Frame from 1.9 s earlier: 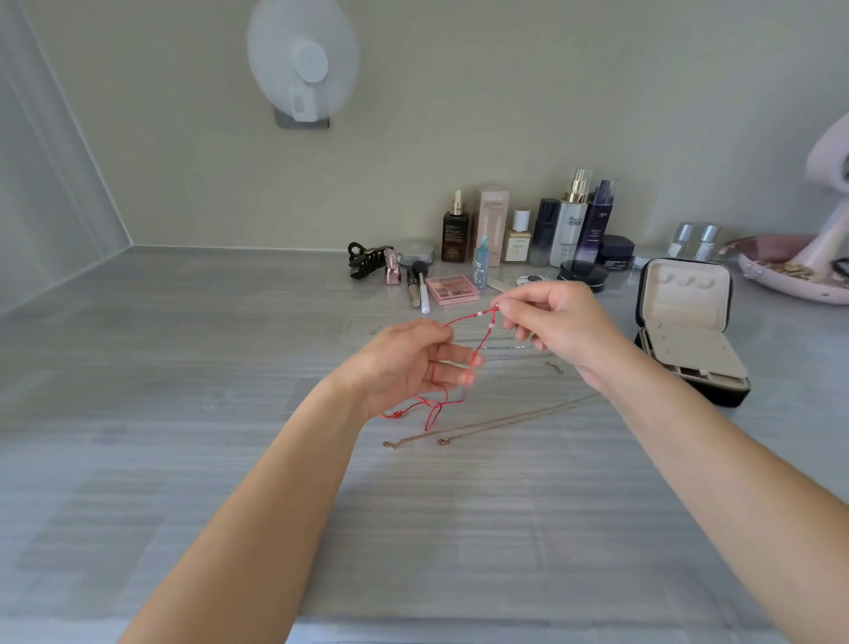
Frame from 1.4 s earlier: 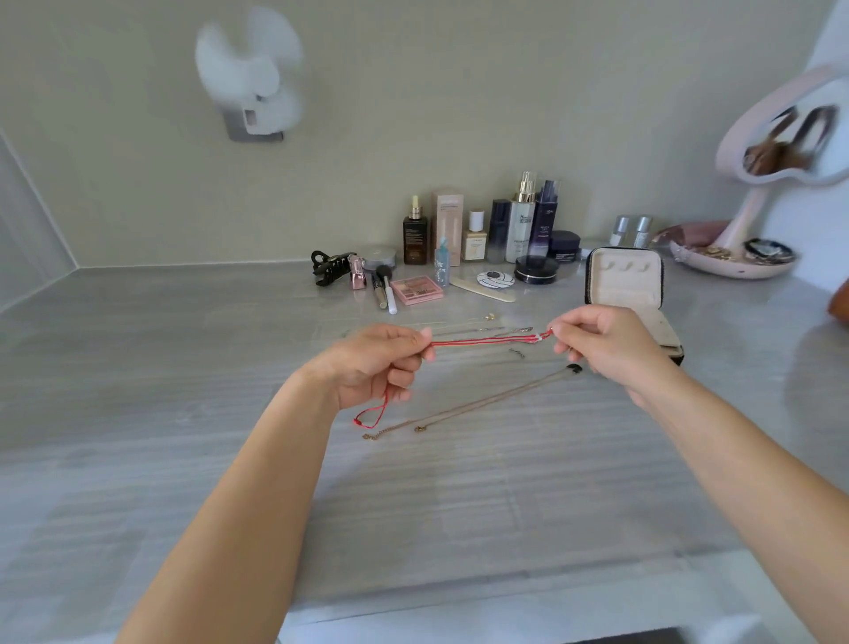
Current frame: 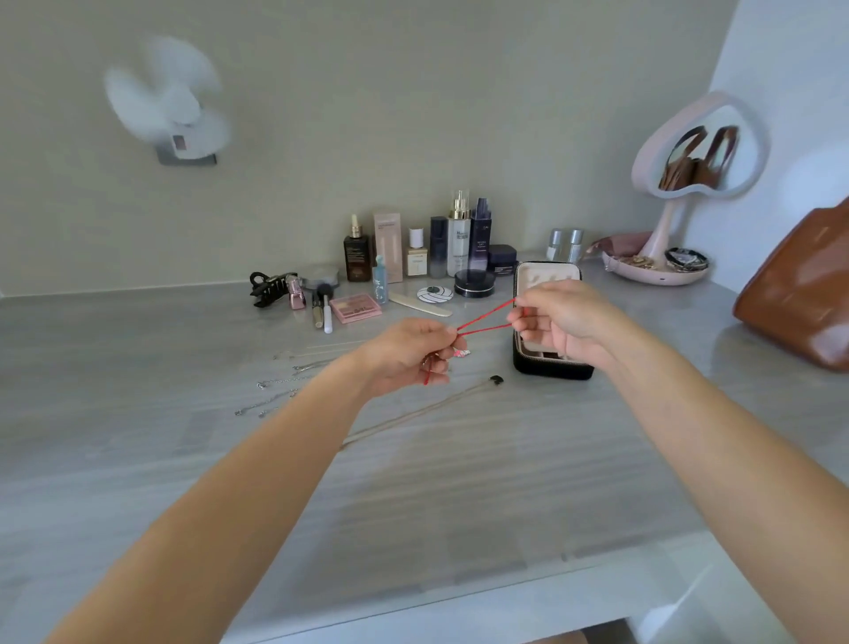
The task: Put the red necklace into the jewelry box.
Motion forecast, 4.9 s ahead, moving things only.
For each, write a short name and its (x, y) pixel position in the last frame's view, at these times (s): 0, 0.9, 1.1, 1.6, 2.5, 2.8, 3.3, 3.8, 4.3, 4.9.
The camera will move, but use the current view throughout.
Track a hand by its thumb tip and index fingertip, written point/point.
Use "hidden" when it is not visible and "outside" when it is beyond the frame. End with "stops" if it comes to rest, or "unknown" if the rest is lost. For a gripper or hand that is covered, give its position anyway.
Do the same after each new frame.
red cord necklace: (475, 327) (531, 290) (530, 287) (531, 307) (531, 306) (541, 315) (551, 317) stops
gold necklace with dark pendant: (422, 410) (422, 410) (422, 410) (422, 410) (422, 410) (422, 410) (422, 410) (422, 410) (441, 374) (514, 316)
left hand: (457, 332)/(464, 348) (524, 268)/(520, 291) (506, 269)/(508, 281) (527, 299)/(531, 304) (538, 319)/(522, 320) (508, 332)/(491, 317) (401, 372)/(398, 371) (385, 407)/(386, 414) (434, 308)/(463, 334) (527, 296)/(532, 308)
right hand: (515, 303)/(514, 302) (533, 273)/(531, 277) (533, 272)/(532, 274) (529, 283)/(525, 287) (535, 310)/(540, 317) (548, 334)/(550, 334) (560, 306)/(559, 303) (407, 424)/(407, 417) (445, 324)/(438, 322) (570, 277)/(567, 271)

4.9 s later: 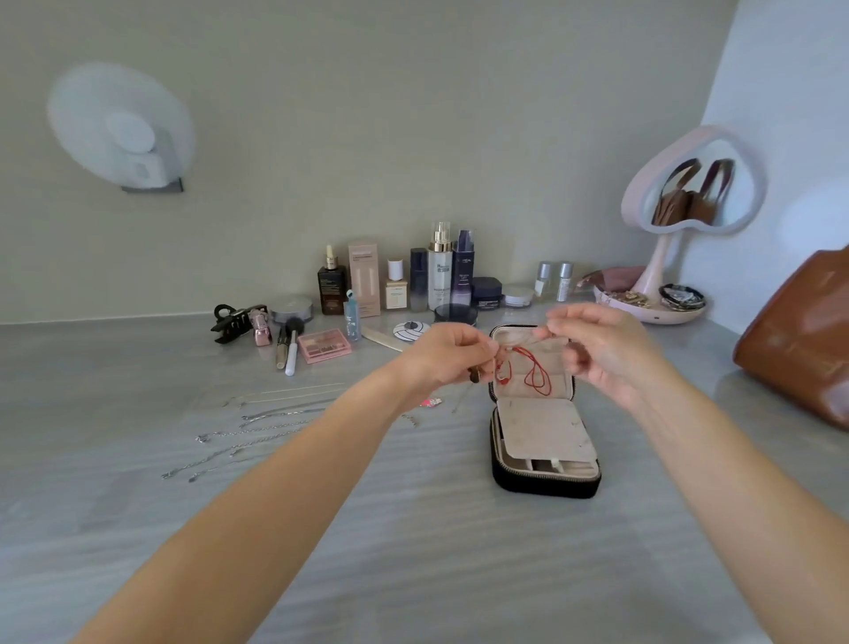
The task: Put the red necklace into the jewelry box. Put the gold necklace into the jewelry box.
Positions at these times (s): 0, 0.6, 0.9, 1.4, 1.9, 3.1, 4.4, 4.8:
gold necklace with dark pendant: (488, 364) (516, 365) (518, 366) (507, 377) (505, 370) stops
thin silver necklace: (245, 461) (245, 461) (245, 461) (245, 461) (245, 461) (245, 461) (396, 366) (494, 350)
left hand: (498, 346)/(502, 362) (531, 336)/(529, 351) (512, 329)/(512, 331) (520, 355)/(510, 357) (500, 348)/(500, 350) (325, 437)/(317, 417) (368, 320)/(414, 372) (475, 341)/(481, 359)
right hand: (546, 325)/(542, 319) (529, 348)/(521, 350) (525, 343)/(527, 350) (505, 323)/(508, 335) (523, 325)/(528, 330) (419, 402)/(423, 406) (398, 338)/(398, 343) (508, 338)/(510, 340)

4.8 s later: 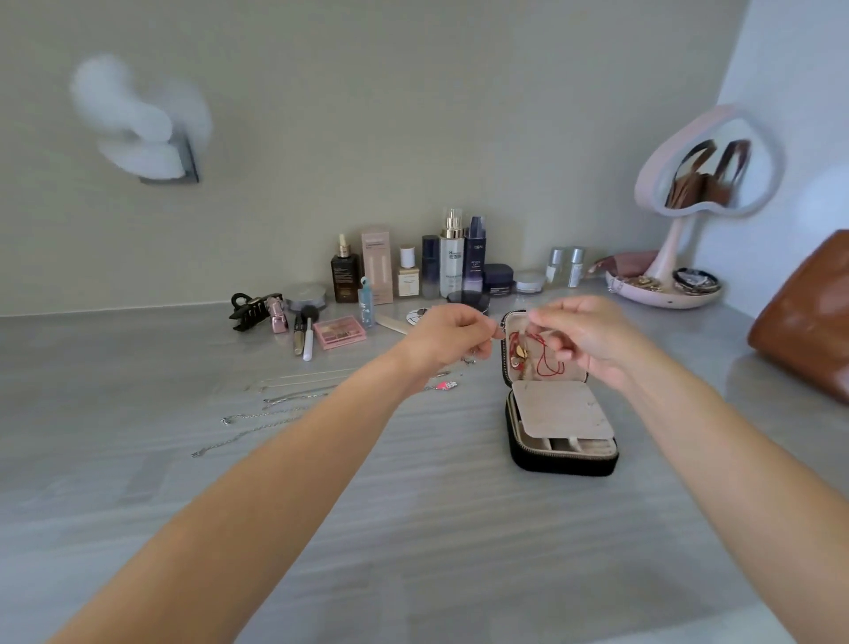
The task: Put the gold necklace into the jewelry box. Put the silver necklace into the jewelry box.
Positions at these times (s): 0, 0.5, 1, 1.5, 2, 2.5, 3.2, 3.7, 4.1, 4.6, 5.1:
thin silver necklace: (511, 332) (543, 340) (533, 346) (520, 345) (523, 351) (521, 352) (519, 353) hidden hidden hidden hidden
silver necklace with pink pendant: (265, 421) (265, 421) (265, 421) (265, 421) (265, 421) (265, 421) (360, 405) (380, 369) (451, 340) (529, 337) (538, 353)
left hand: (492, 323)/(498, 340) (549, 315)/(545, 329) (503, 295)/(506, 312) (516, 331)/(511, 321) (523, 342)/(507, 340) (391, 362)/(391, 361) (335, 399)/(333, 397) (347, 299)/(388, 340) (441, 309)/(466, 349) (544, 307)/(546, 324) (551, 323)/(544, 332)
right hand: (525, 320)/(526, 322) (547, 324)/(539, 328) (527, 325)/(529, 329) (517, 312)/(519, 318) (529, 336)/(538, 321) (489, 360)/(498, 354) (362, 395)/(363, 388) (363, 329)/(364, 341) (463, 290)/(468, 295) (570, 312)/(564, 321) (547, 334)/(550, 337)

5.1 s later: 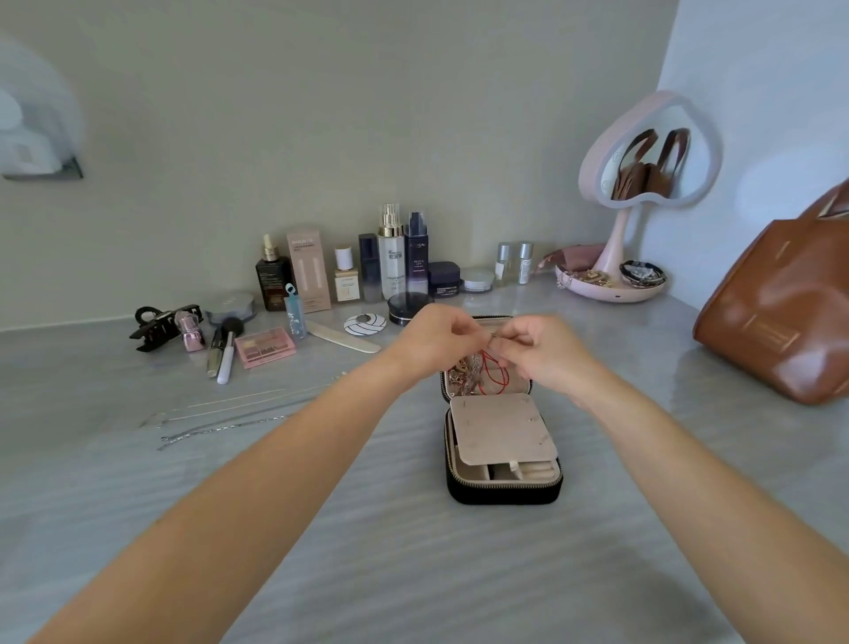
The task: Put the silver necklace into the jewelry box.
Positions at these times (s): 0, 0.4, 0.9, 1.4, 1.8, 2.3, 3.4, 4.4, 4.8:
silver link chain necklace: (232, 425) (232, 425) (232, 425) (232, 425) (232, 425) (232, 425) (346, 379) (497, 351) (501, 359)
left hand: (489, 332)/(483, 340) (494, 356)/(445, 312) (480, 339)/(458, 317) (476, 331)/(462, 320) (467, 362)/(442, 334) (311, 392)/(314, 388) (320, 315)/(338, 350) (503, 328)/(501, 349) (499, 346)/(492, 358)
right hand: (486, 343)/(487, 348) (476, 326)/(481, 340) (472, 320)/(478, 326) (488, 322)/(500, 333) (489, 365)/(498, 372) (446, 367)/(450, 372) (325, 352)/(327, 360) (498, 353)/(484, 322) (511, 352)/(506, 353)

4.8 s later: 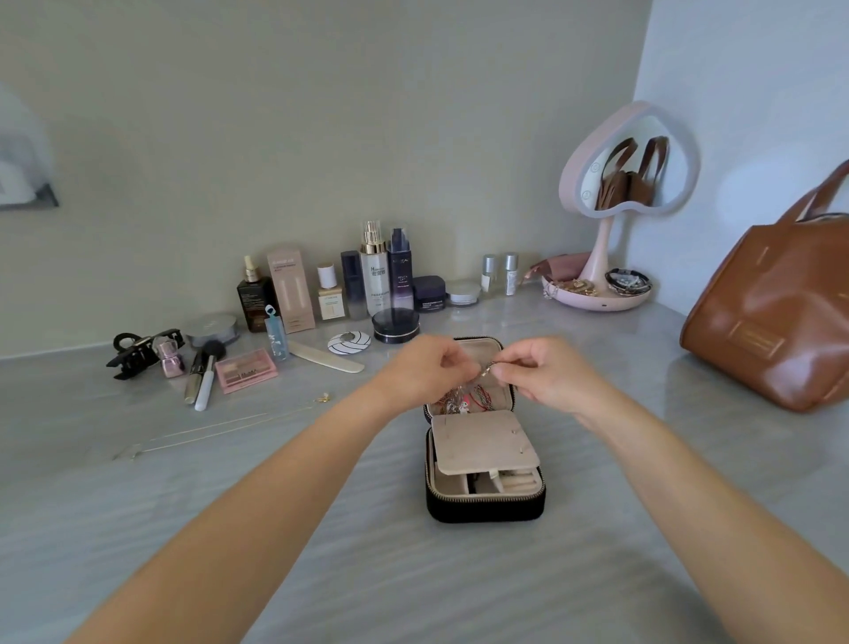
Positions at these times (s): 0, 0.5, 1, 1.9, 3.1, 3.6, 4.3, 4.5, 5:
silver link chain necklace: (483, 376) (477, 377) (479, 367) (481, 398) stops
fine gold necklace with gold pendant: (219, 426) (219, 426) (219, 426) (219, 426) (308, 387) (419, 387) (475, 359) (490, 351) (471, 373)
left hand: (479, 363)/(473, 376) (492, 368)/(451, 325) (480, 347)/(464, 330) (451, 380)/(417, 338) (289, 367)/(282, 388) (400, 333)/(393, 354) (451, 324)/(485, 360) (468, 358)/(477, 366) (470, 344)/(473, 358)
right hand: (492, 369)/(487, 370) (477, 350)/(473, 349) (489, 330)/(492, 335) (499, 345)/(507, 360) (425, 396)/(428, 411) (380, 372)/(391, 372) (468, 319)/(469, 326) (492, 326)/(494, 333) (459, 379)/(450, 356)

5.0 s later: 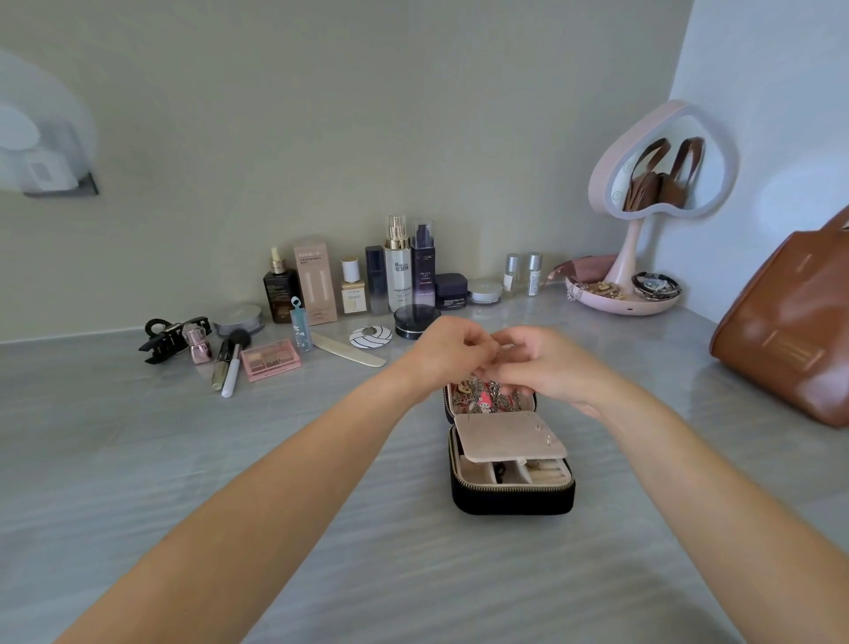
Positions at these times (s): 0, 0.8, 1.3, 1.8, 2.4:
fine gold necklace with gold pendant: (491, 372) (499, 383) (485, 377) (474, 374) (460, 385)
left hand: (495, 343)/(498, 357) (512, 419)/(495, 373) (454, 323)/(472, 350) (486, 361)/(470, 350) (468, 367)/(467, 360)
right hand: (483, 377)/(475, 354) (500, 372)/(504, 382) (491, 360)/(494, 369) (482, 335)/(478, 342) (483, 348)/(503, 363)

